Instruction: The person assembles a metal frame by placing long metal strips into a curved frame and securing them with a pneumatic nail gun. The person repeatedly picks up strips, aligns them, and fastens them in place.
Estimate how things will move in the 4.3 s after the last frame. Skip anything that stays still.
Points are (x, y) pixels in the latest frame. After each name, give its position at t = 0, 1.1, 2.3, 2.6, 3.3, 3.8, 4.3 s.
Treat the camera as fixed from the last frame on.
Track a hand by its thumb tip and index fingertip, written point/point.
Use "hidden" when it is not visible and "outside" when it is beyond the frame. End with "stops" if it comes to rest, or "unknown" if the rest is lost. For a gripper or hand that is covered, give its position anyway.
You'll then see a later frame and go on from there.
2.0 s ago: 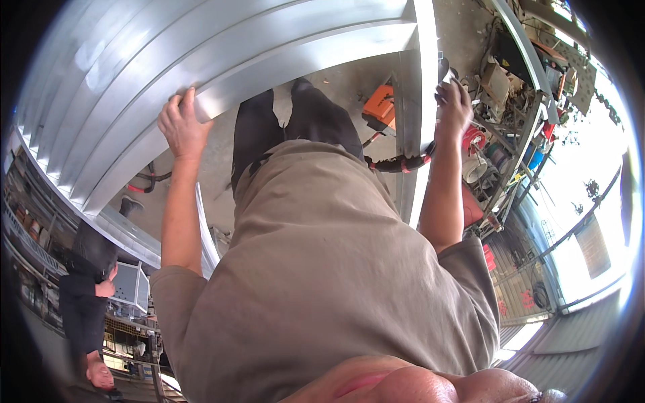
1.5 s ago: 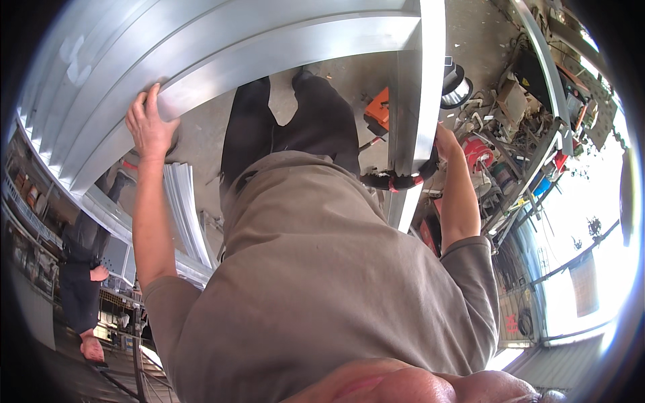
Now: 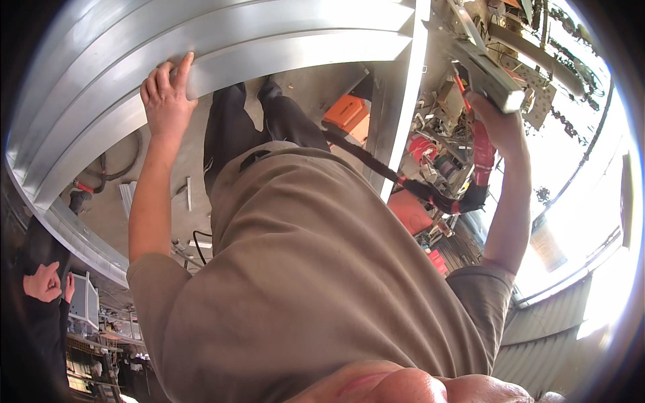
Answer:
grey welding gun with red-taped handle: (488, 89) (452, 43) (447, 39) (450, 39) (448, 129) (399, 126) hidden
long silver metal slat: (227, 66) (219, 72) (217, 72) (217, 71) (177, 76) stops
left hand: (187, 94)/(191, 52) (187, 93)/(195, 51) (186, 91)/(196, 51) (188, 92)/(196, 50) (192, 91)/(184, 49) (214, 166)/(189, 163) (208, 189)/(194, 190)
right hand: (473, 95)/(471, 88) (439, 57)/(445, 58) (438, 57)/(446, 59) (438, 57)/(446, 58) (437, 124)/(437, 122) (392, 114)/(389, 114) (343, 76)/(341, 74)

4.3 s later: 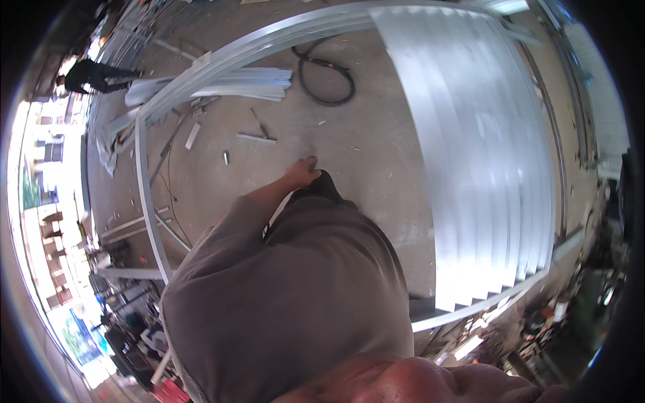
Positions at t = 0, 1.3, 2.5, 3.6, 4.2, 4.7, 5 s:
stack of long silver metal slats: hidden (119, 114) (130, 78) (65, 35) outside (441, 96) (461, 130)
left hand: (320, 174)/(315, 159) (131, 98)/(125, 112) (130, 76)/(124, 72) unknown
right hand: (402, 283)/(401, 281) (302, 132)/(306, 132) (150, 86)/(151, 65) unknown

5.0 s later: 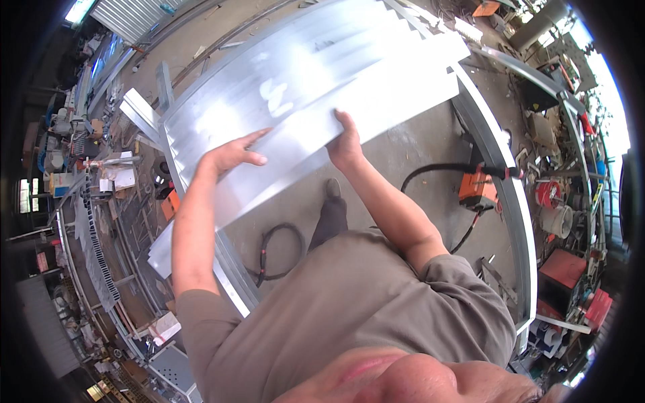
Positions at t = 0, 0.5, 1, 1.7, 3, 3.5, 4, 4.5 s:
stack of long silver metal slats: (302, 136) (302, 114) (303, 115) stops
long silver metal slat: hidden hidden hidden (361, 144) (341, 172) (352, 173) (363, 161) (361, 162)
left hand: (262, 164)/(271, 131) (266, 129)/(280, 109) (275, 140)/(273, 105) (295, 201)/(291, 162) (320, 188)/(321, 166) (333, 198)/(324, 169) (331, 193)/(314, 171) (331, 194)/(316, 171)
right hand: (338, 109)/(330, 106) (332, 97)/(332, 102) (327, 93)/(334, 103) (407, 117)/(400, 124) (416, 124)/(406, 130) (415, 136)/(413, 146) (415, 130)/(407, 135) (416, 131)/(407, 135)

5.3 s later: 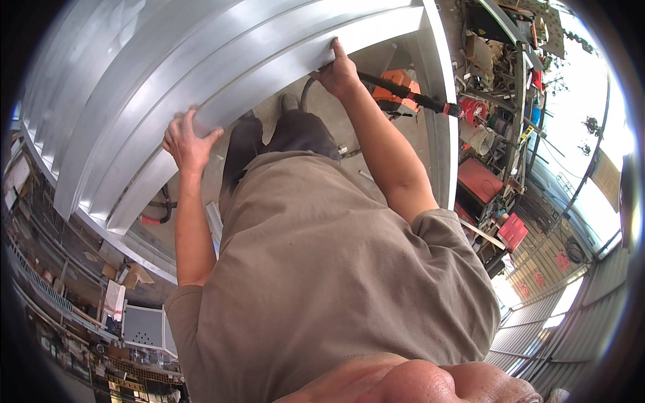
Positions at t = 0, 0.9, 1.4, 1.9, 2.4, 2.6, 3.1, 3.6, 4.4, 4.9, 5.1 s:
grey welding gun with red-taped handle: hidden hidden hidden hidden hidden hidden (526, 110) (572, 85) (582, 76) (524, 23) (487, 8)
long silver metal slat: (252, 87) (251, 88) (249, 89) (253, 86) (283, 69) (289, 67) (283, 72) (275, 73) (268, 79) stops
right hand: (336, 42)/(321, 43) (336, 41)/(323, 44) (336, 42)/(323, 44) (350, 62)/(345, 64) (451, 101)/(444, 108) (443, 108)/(439, 110) (502, 121)/(501, 119) (548, 102)/(540, 85) (576, 85)/(558, 56) (508, 30)/(505, 21) (479, 23)/(483, 25)

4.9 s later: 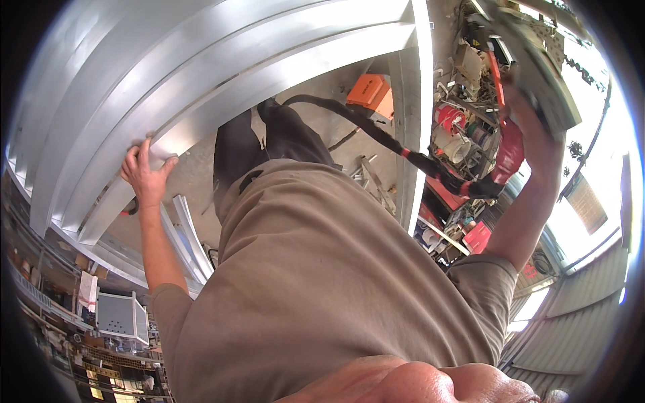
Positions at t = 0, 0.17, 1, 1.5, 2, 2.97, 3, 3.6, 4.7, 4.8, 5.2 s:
grey welding gun with red-taped handle: (534, 86) (493, 49) (455, 17) (445, 14) (439, 11) (471, 21) (479, 23) (442, 123) (424, 187) (424, 189) (416, 181)
long silver metal slat: (227, 97) (227, 98) (224, 100) (223, 101) (223, 101) (219, 102) (219, 101) (211, 132) stops
long silver metal slat: hidden hidden hidden hidden hidden hidden hidden (133, 47) (233, 135) (228, 134) (222, 137)
left hand: (173, 159)/(147, 138) (173, 159)/(148, 137) (173, 160)/(148, 138) (173, 159)/(149, 137) (174, 160)/(149, 138) (173, 160)/(150, 137) (173, 160)/(150, 137) (106, 105)/(67, 84) (188, 196)/(168, 174) (189, 190)/(169, 169) (195, 186)/(174, 161)
right hand: (512, 91)/(510, 74) (476, 67)/(481, 66) (450, 37)/(457, 42) (438, 35)/(452, 40) (441, 35)/(450, 39) (461, 40)/(473, 50) (469, 42)/(480, 54) (418, 139)/(422, 128) (406, 193)/(409, 186) (405, 196)/(409, 188) (398, 191)/(402, 183)

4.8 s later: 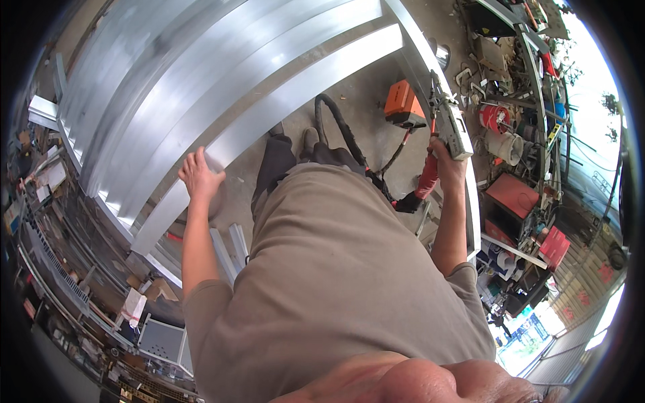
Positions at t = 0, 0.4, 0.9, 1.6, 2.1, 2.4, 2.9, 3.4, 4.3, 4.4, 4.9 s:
grey welding gun with red-taped handle: (451, 129) (438, 120) (437, 105) (438, 110) (442, 104) (440, 100) (436, 96) (439, 91) (447, 62) (449, 61) (450, 56)
long silver metal slat: (254, 120) (248, 121) (218, 144) (220, 141) (250, 108) (253, 107) (252, 107) (251, 108) (247, 112) stops
left hand: (219, 172)/(201, 147) (225, 167)/(206, 141) (226, 157)/(208, 132) (222, 154)/(206, 130) stops
right hand: (433, 141)/(436, 135) (423, 136)/(426, 130) (422, 121)/(427, 111) (417, 125)/(418, 113) (423, 121)/(424, 113) (422, 114)/(423, 110) (417, 110)/(419, 104) (420, 106)/(420, 99) (428, 78)/(428, 69) (427, 76)/(427, 67) (429, 70)/(429, 64)

